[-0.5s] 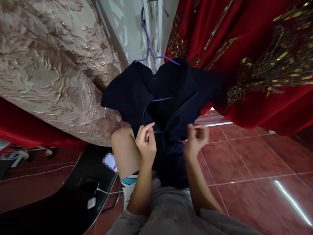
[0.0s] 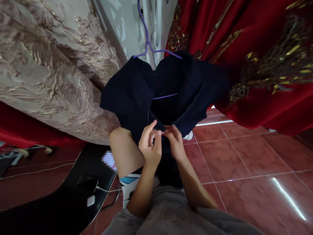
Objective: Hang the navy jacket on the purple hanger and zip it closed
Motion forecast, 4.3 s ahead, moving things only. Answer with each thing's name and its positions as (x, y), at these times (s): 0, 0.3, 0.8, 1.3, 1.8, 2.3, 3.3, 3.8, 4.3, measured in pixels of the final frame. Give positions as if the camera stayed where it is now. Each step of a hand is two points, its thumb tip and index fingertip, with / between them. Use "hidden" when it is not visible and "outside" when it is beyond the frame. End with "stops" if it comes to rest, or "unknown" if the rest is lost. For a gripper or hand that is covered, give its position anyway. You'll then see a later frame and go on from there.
navy jacket: (164, 108) (165, 108) (164, 109) (164, 109) (161, 111) (161, 120) (163, 117) (161, 120) (169, 116)
left hand: (159, 132)/(156, 122) (162, 134)/(158, 123) (155, 133)/(149, 123) (157, 131)/(157, 135) (160, 128)/(159, 132) (159, 102)/(157, 102) (165, 82)/(168, 90) (159, 84)/(156, 88) (119, 116)/(121, 115)
right hand: (165, 130)/(163, 127) (158, 133)/(160, 135) (161, 130)/(161, 136) (155, 130)/(154, 136) (156, 64)/(153, 85) (162, 96)/(158, 102) (160, 92)/(162, 103) (156, 99)/(158, 110) (163, 126)/(163, 130)

